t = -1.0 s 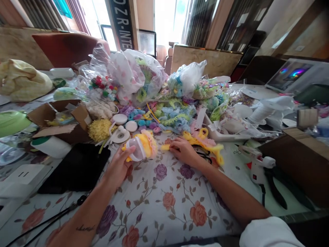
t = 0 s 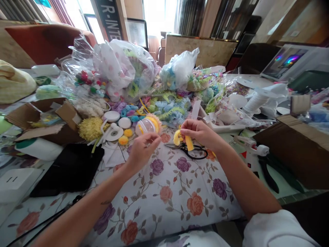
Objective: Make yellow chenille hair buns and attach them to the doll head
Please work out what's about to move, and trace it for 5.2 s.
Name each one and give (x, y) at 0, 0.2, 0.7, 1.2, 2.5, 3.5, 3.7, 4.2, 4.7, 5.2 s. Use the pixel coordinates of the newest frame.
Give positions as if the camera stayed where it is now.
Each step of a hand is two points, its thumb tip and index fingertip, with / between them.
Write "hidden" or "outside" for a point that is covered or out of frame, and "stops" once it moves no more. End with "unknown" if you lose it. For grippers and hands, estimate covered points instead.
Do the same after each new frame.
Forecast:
doll head with yellow hair: (149, 126) (149, 126) (149, 126) (149, 126) (149, 126) (149, 126) (149, 126) (143, 115) (153, 137) (157, 138)
long yellow chenille stem: (188, 141) (182, 150) (175, 150) (182, 144) (197, 150) (186, 144) (199, 144) (191, 151) (195, 148) (195, 148)
black scissors: (192, 150) (192, 150) (192, 150) (186, 151) (178, 137) stops
left hand: (161, 137)/(161, 138) (167, 148)/(173, 150) (166, 146)/(168, 145) (145, 139)/(152, 136) (155, 157)/(154, 154) (142, 144)/(141, 143) (146, 137)/(137, 119) (141, 122)/(140, 114) (155, 143)/(149, 129) (157, 154)/(155, 140)
right hand: (180, 130)/(182, 132) (172, 139)/(174, 141) (174, 136)/(169, 133) (186, 158)/(186, 148) (210, 157)/(202, 144) (189, 142)/(182, 139) (179, 152)/(176, 151) (180, 150)/(178, 147) (159, 154)/(155, 133) (167, 141)/(162, 122)

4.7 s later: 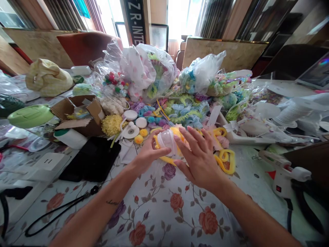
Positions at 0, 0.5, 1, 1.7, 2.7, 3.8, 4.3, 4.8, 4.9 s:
doll head with yellow hair: (170, 141) (174, 142) (173, 145) (177, 146) (175, 149) (176, 150) (176, 150) (163, 136) (164, 137)
left hand: (171, 148)/(166, 131) (171, 158)/(173, 144) (167, 155)/(175, 155) (169, 157)/(177, 156) (175, 162)/(184, 162) (177, 168)/(183, 169) (177, 167)/(183, 167) (167, 151)/(177, 151) (169, 154)/(179, 154)
right hand: (176, 160)/(174, 138) (186, 148)/(182, 127) (174, 156)/(175, 136) (188, 164)/(182, 137) (188, 151)/(184, 139) (189, 163)/(180, 140) (189, 160)/(181, 137) (182, 145)/(171, 150) (185, 143)/(173, 150)

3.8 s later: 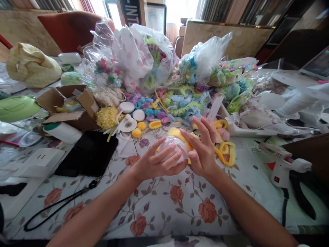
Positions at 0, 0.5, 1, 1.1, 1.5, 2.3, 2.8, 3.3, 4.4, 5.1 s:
doll head with yellow hair: (176, 144) (176, 144) (162, 129) (163, 130) (175, 137) (151, 137) (94, 119) (107, 123) (164, 141) (163, 144)
small yellow chenille bun: (137, 133) (137, 133) (137, 133) (137, 133) (137, 133) (137, 133) (137, 133) (140, 131) (192, 156) (183, 148)
left hand: (177, 162)/(184, 162) (177, 161)/(184, 161) (166, 145)/(177, 144) (169, 148)/(179, 148) (173, 159)/(174, 153) (150, 150)/(153, 134) (99, 123)/(98, 118) (115, 127)/(113, 117) (159, 143)/(163, 131) (156, 139)/(164, 138)
right hand: (191, 158)/(180, 134) (190, 154)/(182, 130) (183, 139)/(170, 144) (185, 137)/(173, 143) (182, 143)/(177, 143) (171, 158)/(172, 138) (161, 146)/(160, 145) (140, 134)/(139, 130) (181, 156)/(182, 156) (174, 146)/(172, 147)

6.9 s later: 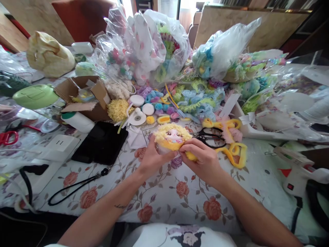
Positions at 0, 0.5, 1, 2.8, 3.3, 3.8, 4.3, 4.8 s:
doll head with yellow hair: (172, 139) (172, 138) (172, 139) hidden (174, 107) (175, 105) (180, 106) (183, 112)
small yellow chenille bun: (191, 156) (191, 156) (190, 156) hidden (177, 140) (183, 141) (197, 138) (201, 136)
right hand: (183, 153)/(181, 155) (183, 154)/(181, 156) (183, 154)/(179, 156) (185, 132)/(180, 126) (188, 128)/(186, 129) (185, 131)/(180, 130) (186, 131)/(186, 136) (191, 129)/(192, 131)

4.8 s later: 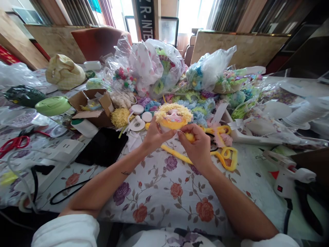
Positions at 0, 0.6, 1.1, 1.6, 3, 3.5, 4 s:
doll head with yellow hair: (174, 118) (170, 124) (171, 126) (170, 126) (159, 121) (161, 121) (164, 121)
small yellow chenille bun: (190, 137) (185, 142) (185, 143) (183, 143) (163, 141) (162, 145) (167, 147)
left hand: (180, 130)/(174, 116) (175, 134)/(174, 121) (175, 139)/(175, 122) (174, 138)/(173, 123) (162, 137)/(150, 116) unknown
right hand: (180, 132)/(182, 133) (175, 139)/(176, 140) (175, 140)/(176, 141) (173, 140)/(174, 141) (172, 140)/(167, 136) (168, 142)/(166, 136) (169, 140)/(172, 139)

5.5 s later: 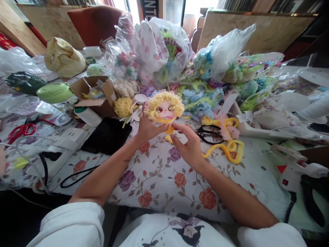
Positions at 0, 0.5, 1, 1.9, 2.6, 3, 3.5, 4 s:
doll head with yellow hair: hidden (163, 108) (161, 95) (168, 121) (171, 130) (172, 130) (173, 128) (164, 123)
small yellow chenille bun: (170, 130) (171, 129) (167, 118) (173, 142) (187, 147) (188, 148) (178, 149) (194, 140)
right hand: (173, 135)/(170, 127) (176, 132)/(175, 122) (180, 126)/(179, 119) (176, 136)/(181, 137) (179, 144)/(179, 148) (180, 144)/(180, 148) (182, 141)/(183, 144) (193, 132)/(193, 135)

